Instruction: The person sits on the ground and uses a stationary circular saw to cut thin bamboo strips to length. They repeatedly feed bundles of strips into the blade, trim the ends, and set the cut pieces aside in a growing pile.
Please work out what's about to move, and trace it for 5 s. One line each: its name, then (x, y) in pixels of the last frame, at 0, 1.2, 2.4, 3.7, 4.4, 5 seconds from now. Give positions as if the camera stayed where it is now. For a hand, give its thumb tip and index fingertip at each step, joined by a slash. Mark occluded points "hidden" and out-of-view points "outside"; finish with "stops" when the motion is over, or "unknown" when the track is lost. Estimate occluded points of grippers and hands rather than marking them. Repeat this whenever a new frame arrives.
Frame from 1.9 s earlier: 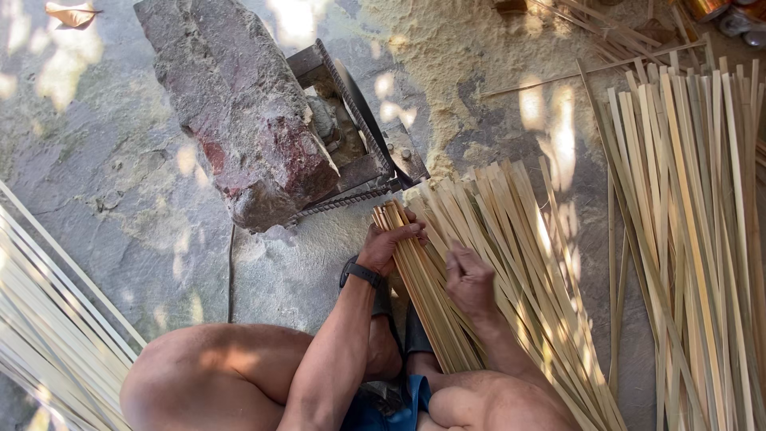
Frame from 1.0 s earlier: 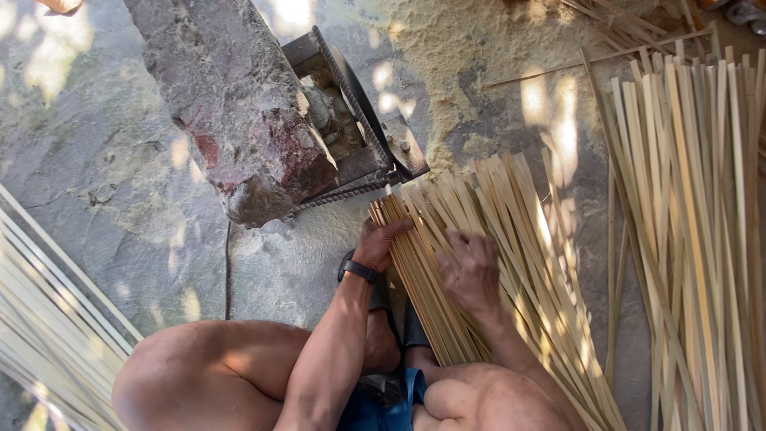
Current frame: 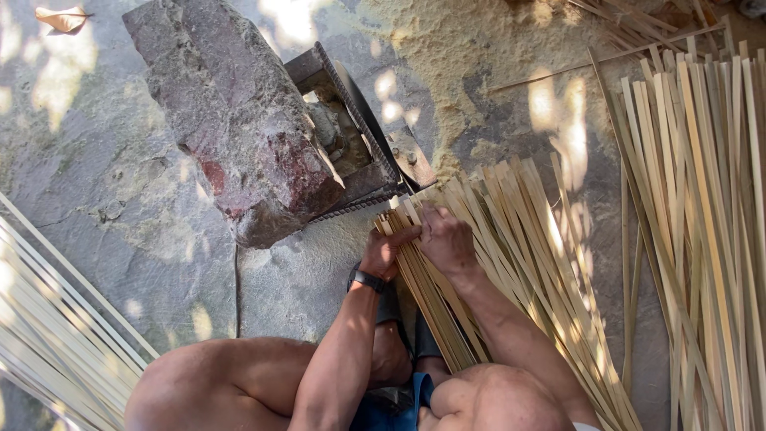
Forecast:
right hand: (420, 213)/(420, 198) (443, 249)/(441, 237) (451, 244)/(452, 233) (457, 244)/(454, 226) (445, 278)/(451, 257) (440, 226)/(438, 220)

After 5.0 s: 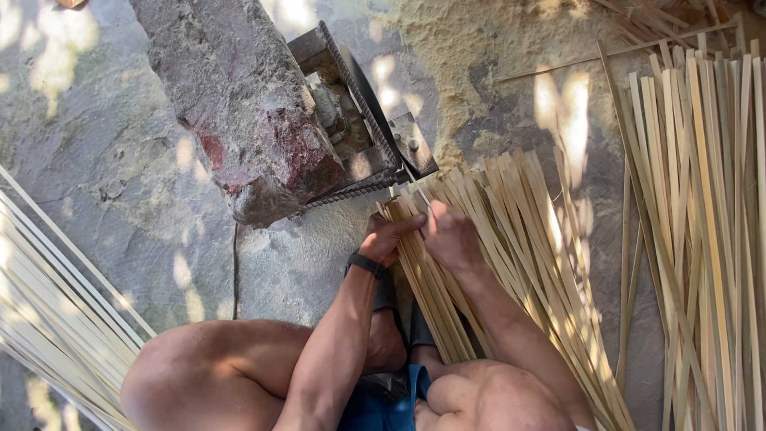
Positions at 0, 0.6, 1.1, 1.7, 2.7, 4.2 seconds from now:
right hand: (439, 217)/(437, 210) (422, 202)/(423, 189) (437, 221)/(434, 210) (433, 262)/(434, 256) (424, 205)/(426, 216) (427, 208)/(429, 207)

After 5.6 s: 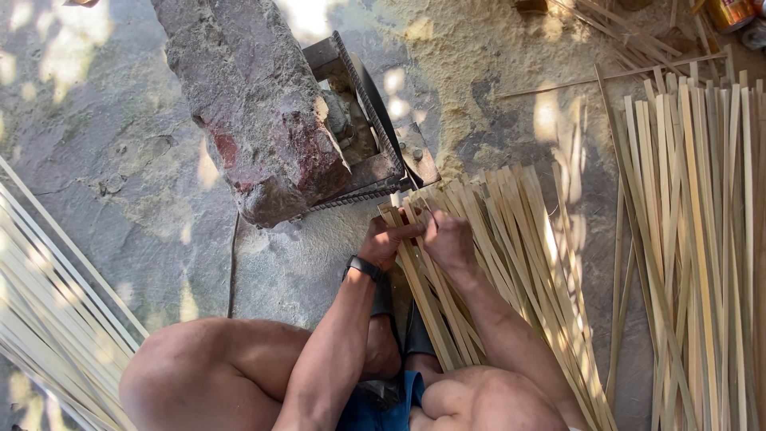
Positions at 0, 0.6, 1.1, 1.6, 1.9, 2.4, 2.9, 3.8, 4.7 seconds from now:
right hand: (433, 217)/(430, 223) (436, 235)/(437, 223) (443, 255)/(449, 239) (423, 210)/(424, 201) (441, 246)/(445, 234) (423, 210)/(425, 204) (435, 225)/(433, 214) (423, 210)/(424, 197) (425, 209)/(425, 204)

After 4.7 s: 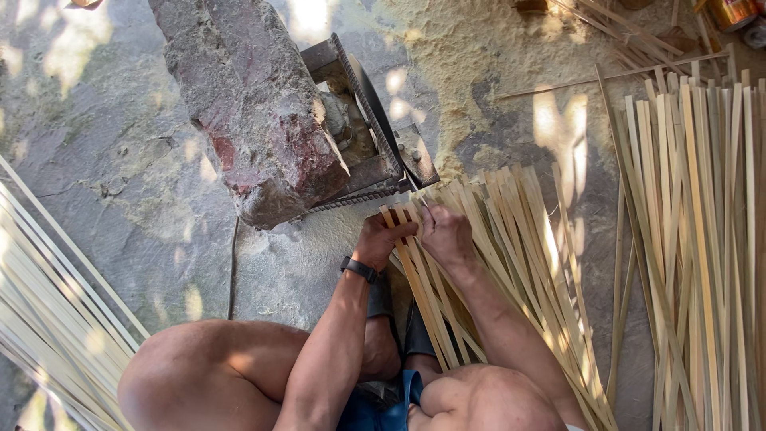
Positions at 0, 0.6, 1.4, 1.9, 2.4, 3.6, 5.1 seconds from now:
left hand: (414, 226)/(412, 219) (416, 234)/(419, 214) (415, 238)/(416, 223) (419, 228)/(420, 213) (420, 227)/(417, 218) (403, 218)/(395, 223) (606, 308)/(612, 265)
right hand: (425, 211)/(426, 206) (429, 215)/(429, 208) (423, 210)/(421, 210) (437, 241)/(437, 227) (443, 269)/(454, 248) (430, 222)/(433, 216) (686, 322)/outside

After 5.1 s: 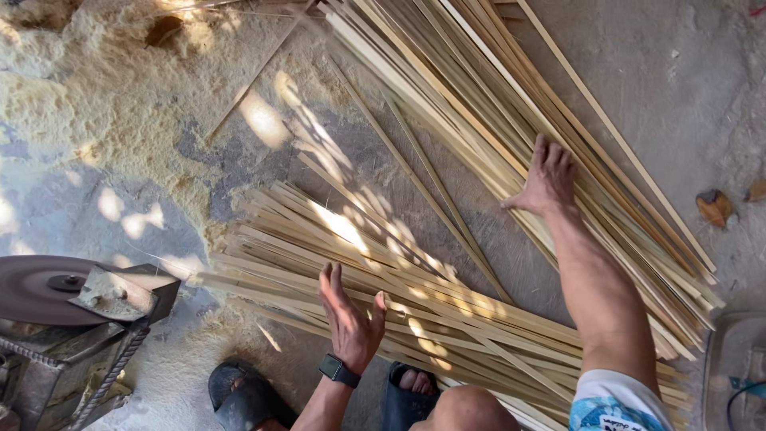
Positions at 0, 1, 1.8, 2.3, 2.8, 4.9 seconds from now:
bundle of bamboo strips: (527, 162) (550, 158) (408, 192) (342, 260) (269, 337) outside
left hand: (379, 294)/(336, 267) (468, 214)/(447, 203) (434, 201)/(436, 178) (332, 254)/(337, 221) (263, 346)/(275, 301) outside
right hand: (500, 210)/(544, 138) (622, 265)/(656, 214) (479, 275)/(492, 221) (520, 208)/(517, 192) (453, 254)/(437, 234) outside

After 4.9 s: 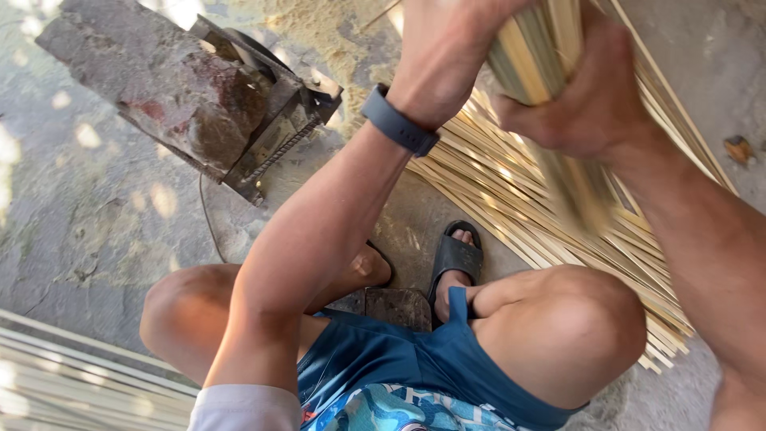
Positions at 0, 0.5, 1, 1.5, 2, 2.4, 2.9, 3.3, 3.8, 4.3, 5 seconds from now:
bundle of bamboo strips: (545, 72) (646, 87) (523, 83) (432, 196) (405, 178) (391, 184) (377, 168) (377, 165) (374, 161) (374, 159) (374, 170)
single bamboo strip: hidden hidden hidden hidden (406, 151) (416, 141) (378, 126) (397, 132) hidden hidden hidden
right hand: (504, 99)/(527, 40) (669, 196)/(724, 138) (622, 255)/(645, 205) (516, 279)/(509, 246) (406, 154)/(405, 148) (394, 136)/(387, 124) (345, 112)/(337, 100) (376, 134)/(370, 118) (374, 145)/(374, 144) (382, 141)/(383, 140) (336, 109)/(334, 102)

